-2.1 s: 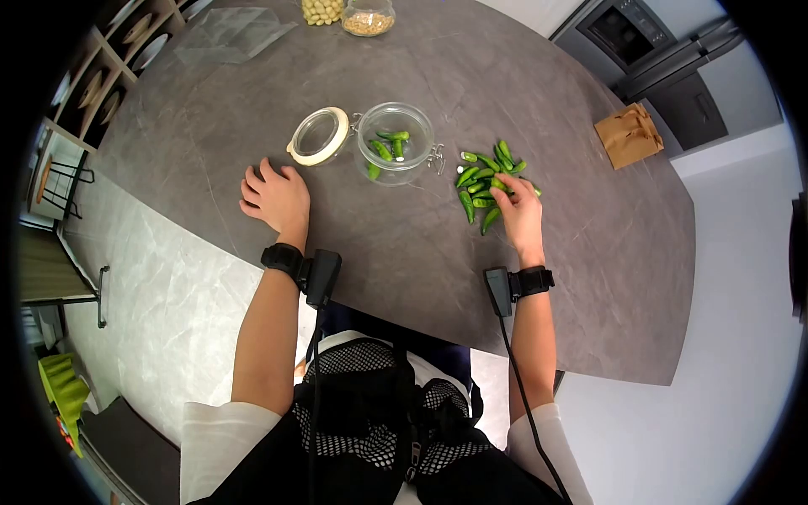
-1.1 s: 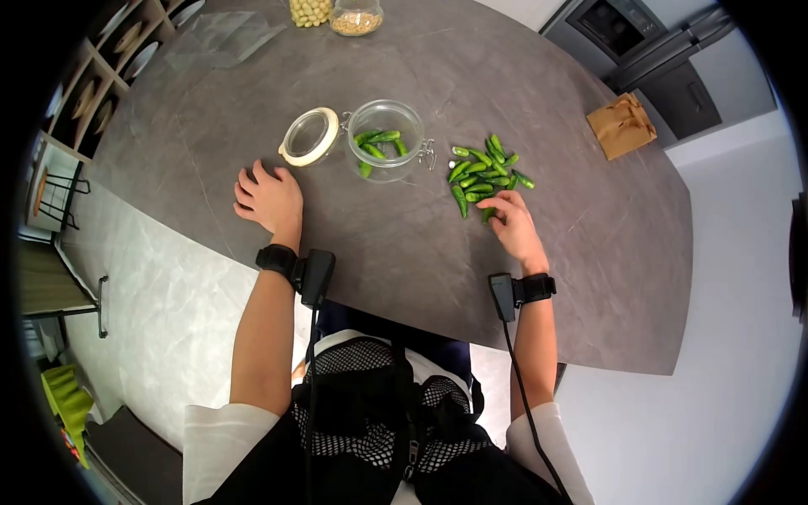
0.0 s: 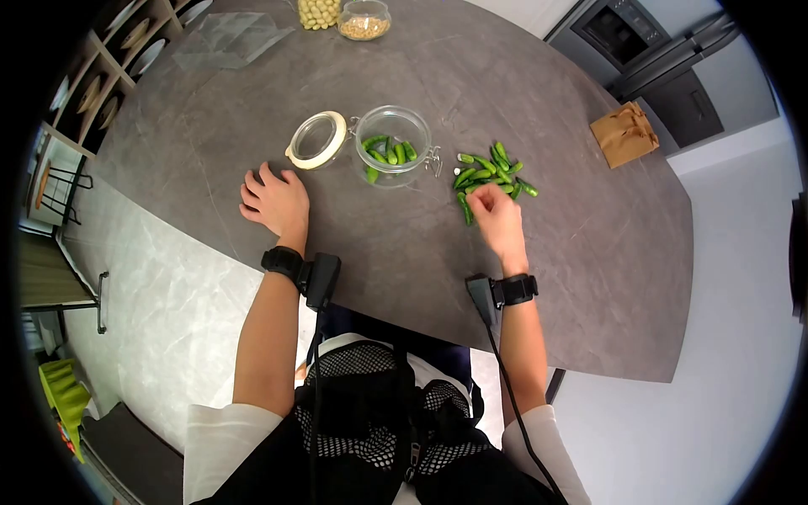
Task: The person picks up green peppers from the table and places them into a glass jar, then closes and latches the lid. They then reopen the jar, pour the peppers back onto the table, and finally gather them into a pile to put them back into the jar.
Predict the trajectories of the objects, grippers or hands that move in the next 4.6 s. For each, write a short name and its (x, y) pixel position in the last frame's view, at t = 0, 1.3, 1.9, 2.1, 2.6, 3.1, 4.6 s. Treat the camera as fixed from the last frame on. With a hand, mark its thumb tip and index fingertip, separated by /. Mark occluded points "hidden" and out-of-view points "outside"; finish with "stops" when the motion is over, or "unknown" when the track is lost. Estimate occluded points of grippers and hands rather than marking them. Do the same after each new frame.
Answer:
green pepper: (465, 207) (483, 209) (442, 141) hidden hidden hidden hidden
right hand: (469, 198)/(477, 196) (488, 216)/(495, 206) (448, 151)/(453, 139) (439, 143)/(450, 119) (537, 193)/(541, 181) (531, 192)/(535, 188) (452, 133)/(467, 121)

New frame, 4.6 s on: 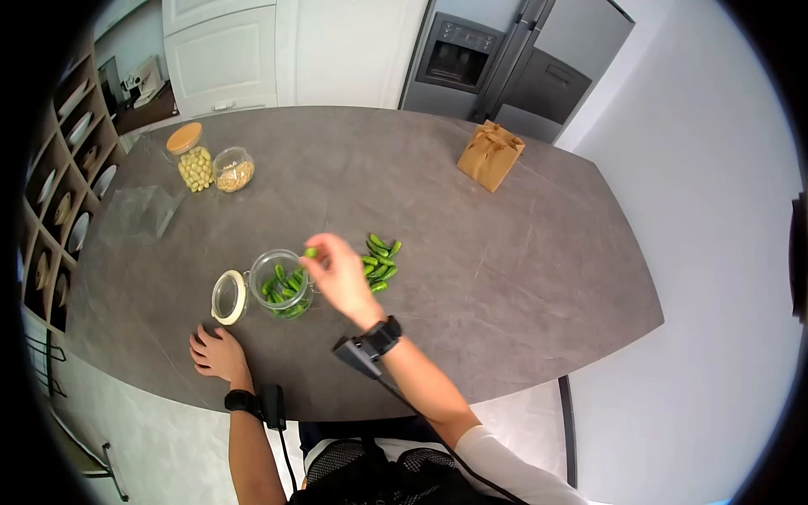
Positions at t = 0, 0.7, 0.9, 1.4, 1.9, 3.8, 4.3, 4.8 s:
green pepper: hidden hidden hidden hidden hidden (353, 266) (360, 265) (288, 266)
right hand: (310, 260)/(317, 246) (375, 277)/(378, 262) (375, 280)/(378, 267) (327, 262)/(331, 255) (382, 267)/(374, 261) (292, 275)/(283, 254) (373, 274)/(362, 264) (307, 269)/(294, 247)

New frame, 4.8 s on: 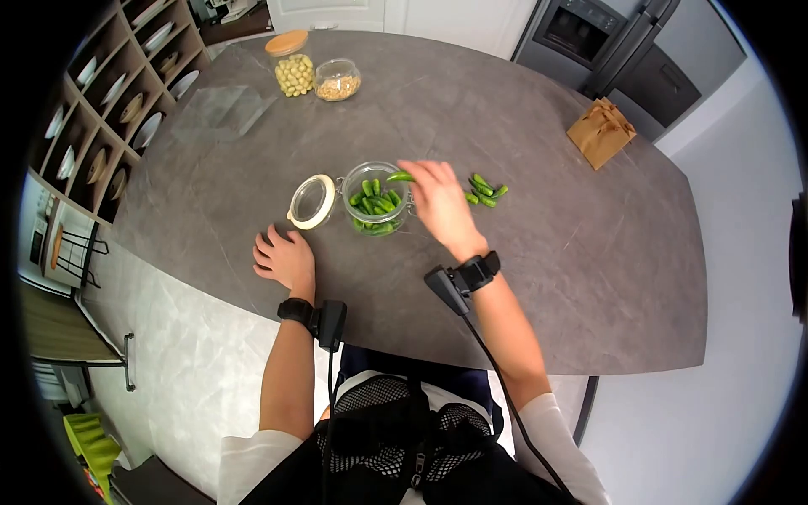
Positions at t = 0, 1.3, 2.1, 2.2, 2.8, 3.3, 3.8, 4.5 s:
green pepper: (500, 192) (500, 192) (484, 184) (438, 175) hidden hidden hidden hidden
right hand: (413, 187)/(406, 161) (413, 186)/(419, 163) (476, 185)/(478, 177) (431, 178)/(433, 171) (471, 215)/(474, 207) (457, 211)/(461, 204) (468, 194)/(466, 187) (442, 209)/(448, 202)

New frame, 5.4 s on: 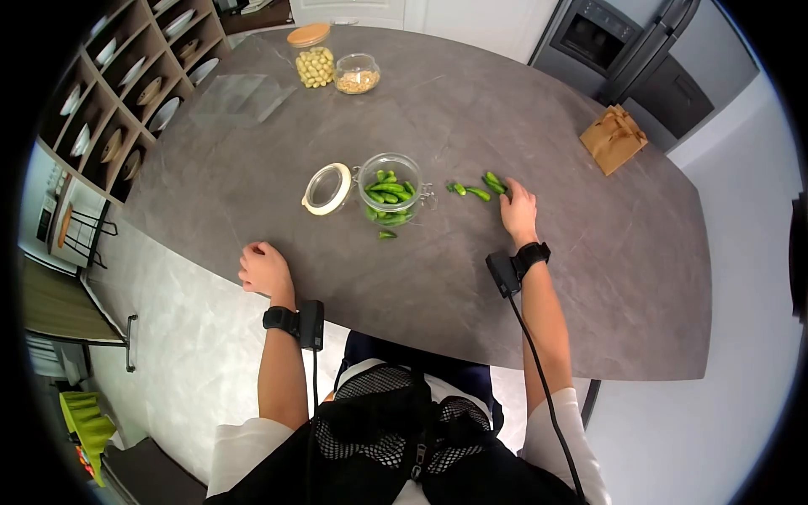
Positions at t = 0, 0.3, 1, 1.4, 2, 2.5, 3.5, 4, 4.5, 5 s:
right hand: (502, 195)/(506, 183) (497, 201)/(499, 189) (491, 186)/(492, 175) (480, 197)/(482, 185) (445, 169)/(447, 150) (498, 191)/(497, 180) (456, 193)/(460, 185) (445, 166)/(444, 154) (460, 200)/(461, 191) (415, 162)/(411, 147)

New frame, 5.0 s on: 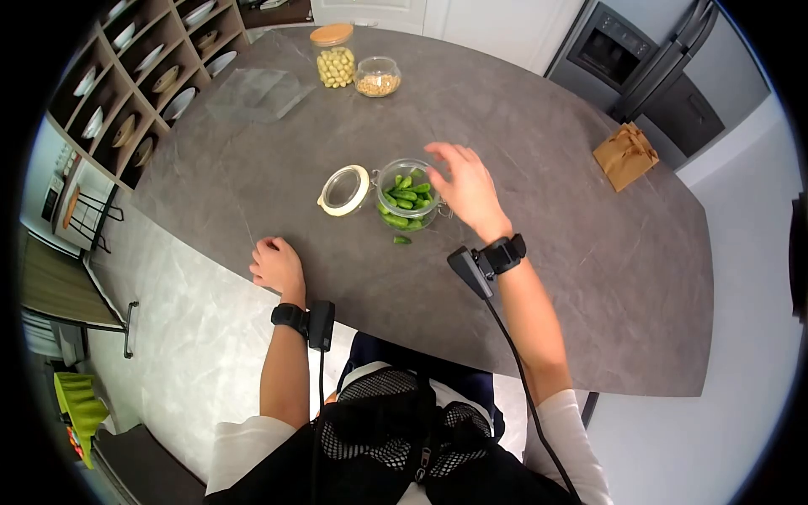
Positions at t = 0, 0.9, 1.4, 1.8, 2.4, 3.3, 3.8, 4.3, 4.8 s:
hinged glass lid with cream seal: (345, 191) (345, 191) (345, 191) (345, 191) (345, 191) (395, 163) (424, 182) stops
green pepper: (401, 240) (423, 190) hidden hidden hidden hidden hidden hidden hidden
left hand: (275, 241)/(272, 243) (275, 242)/(272, 243) (275, 243)/(273, 245) (275, 244)/(273, 245) (301, 222)/(305, 225) (390, 182)/(388, 159) (425, 226)/(443, 170) (422, 226)/(448, 182) (434, 220)/(448, 180)
right hand: (437, 170)/(433, 154) (423, 201)/(424, 188) (545, 233)/(541, 232) (553, 249)/(548, 249) (551, 248)/(547, 249) (470, 206)/(463, 207) (460, 202)/(448, 210) (466, 208)/(459, 207) (456, 197)/(454, 189)

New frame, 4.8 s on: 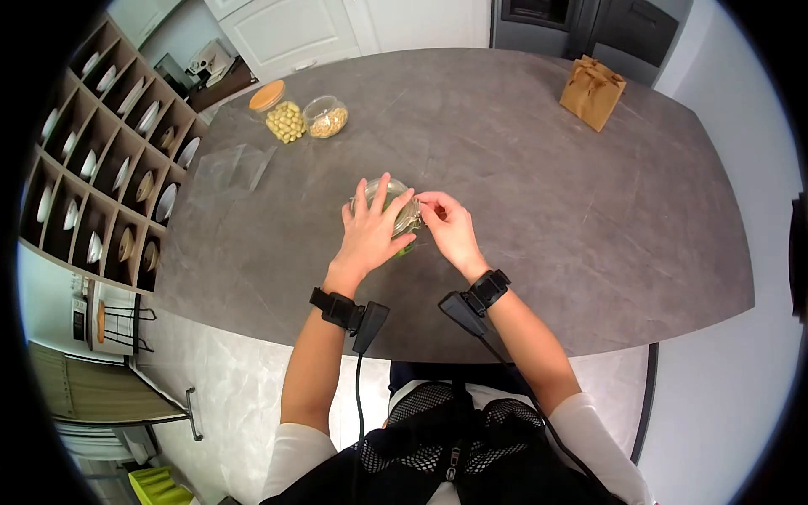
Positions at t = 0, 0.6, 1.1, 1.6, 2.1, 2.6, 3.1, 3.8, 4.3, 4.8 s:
glass clip-top jar: (399, 220) (399, 220) (400, 222) (399, 222) (397, 224) (401, 224) (399, 224) (481, 220) (474, 219) (474, 219)
hinged glass lid with cream seal: (391, 207) (393, 205) (394, 205) (395, 206) (394, 207) (399, 207) (395, 206) (486, 205) (452, 170) (395, 208)
left hand: (411, 236)/(409, 195) (417, 212)/(406, 189) (417, 209)/(407, 187) (414, 213)/(409, 192) (420, 211)/(407, 186) (427, 212)/(412, 186) (414, 241)/(411, 180) (506, 236)/(497, 175) (473, 183)/(444, 142) (373, 209)/(385, 202)
right hand: (422, 208)/(418, 201) (441, 216)/(440, 207) (432, 194)/(429, 205) (436, 204)/(424, 221) (436, 195)/(439, 227) (445, 196)/(440, 226) (444, 182)/(444, 214) (519, 214)/(522, 203) (521, 224)/(518, 219) (519, 227)/(519, 223)

